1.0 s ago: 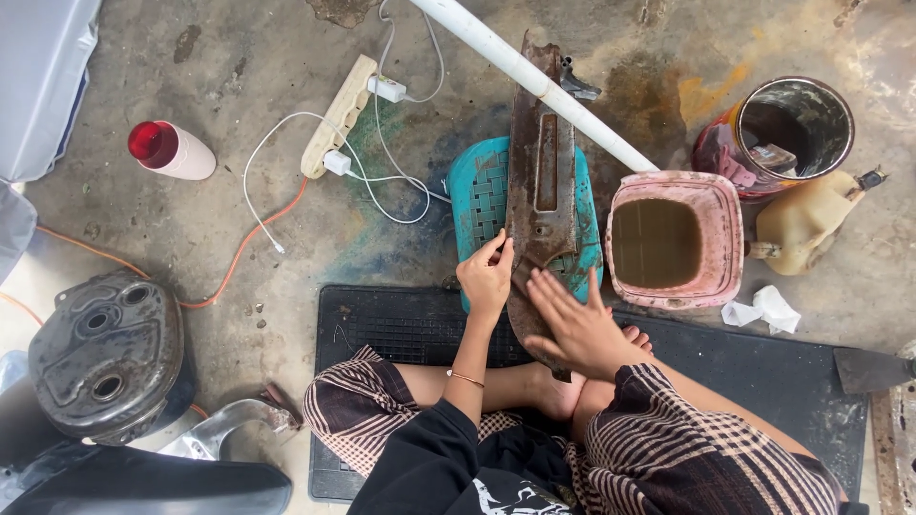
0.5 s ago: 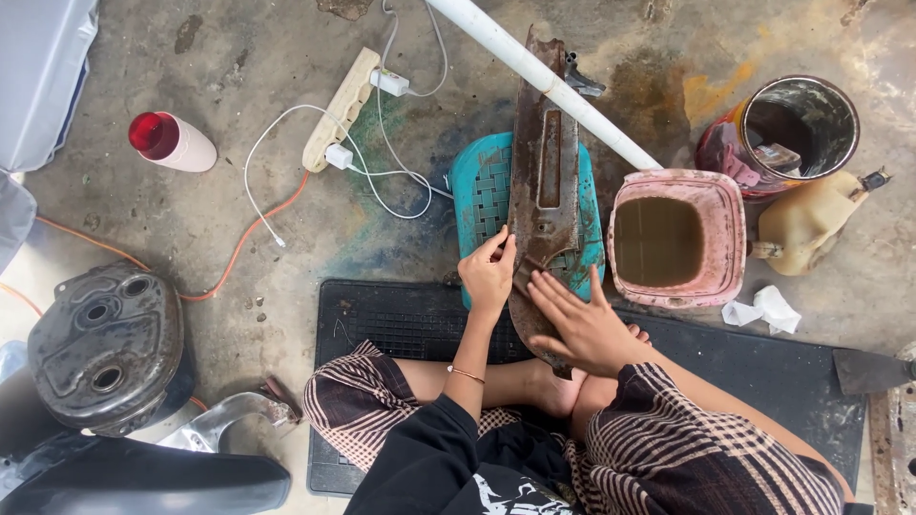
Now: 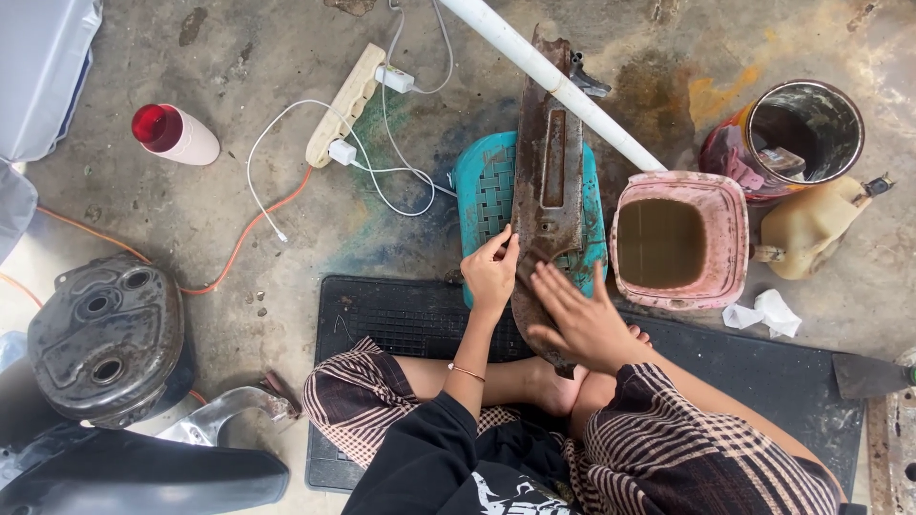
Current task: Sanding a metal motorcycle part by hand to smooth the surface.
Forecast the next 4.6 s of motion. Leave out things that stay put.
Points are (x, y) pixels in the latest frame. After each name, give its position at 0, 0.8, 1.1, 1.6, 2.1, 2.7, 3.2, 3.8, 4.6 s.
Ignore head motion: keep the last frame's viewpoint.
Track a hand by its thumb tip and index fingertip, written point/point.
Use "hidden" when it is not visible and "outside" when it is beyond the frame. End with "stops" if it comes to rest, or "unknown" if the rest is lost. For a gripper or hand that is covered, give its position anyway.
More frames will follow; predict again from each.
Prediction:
small dark piece of sandpaper: (531, 266) (538, 257) (564, 231) (564, 229) (563, 228) (557, 239) (560, 238) (577, 210) (652, 243)
right hand: (525, 331)/(531, 276) (526, 321)/(537, 265) (545, 292)/(562, 240) (545, 288)/(563, 238) (548, 288)/(562, 237) (539, 302)/(554, 247) (543, 300)/(556, 246) (585, 252)/(576, 214) (666, 256)/(669, 234)

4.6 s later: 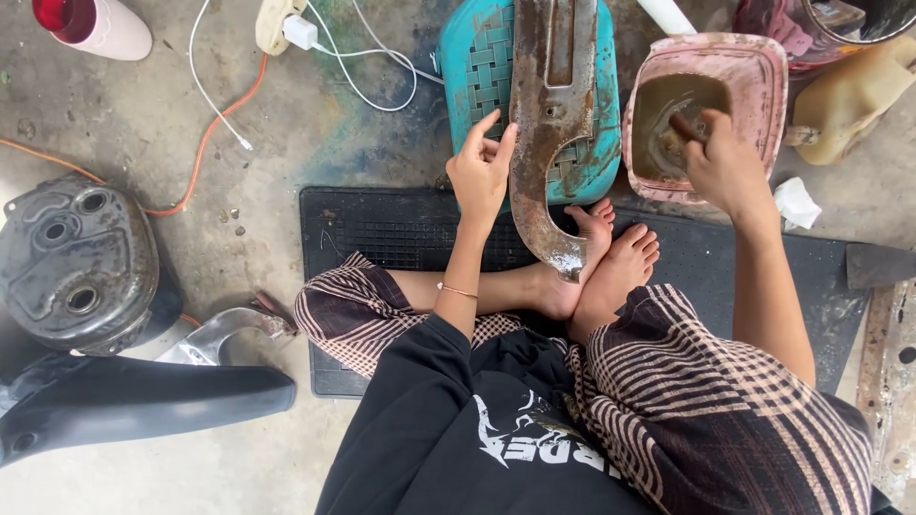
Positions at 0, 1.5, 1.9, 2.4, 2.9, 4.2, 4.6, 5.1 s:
long rusty metal chain guard: (552, 79) (577, 58) stops
small dark piece of sandpaper: (683, 130) (564, 110) (557, 117) (542, 134) (550, 132) (538, 141) (536, 146) (569, 106)
left hand: (512, 132)/(499, 112) (511, 173)/(510, 192) (507, 174)/(505, 192) (506, 178)/(507, 191) stops
right hand: (698, 144)/(704, 118) (550, 165)/(566, 104) (547, 172)/(556, 112) (531, 209)/(533, 141) (539, 204)/(541, 140) (529, 212)/(532, 146) (528, 219)/(528, 155) (550, 171)/(562, 110)

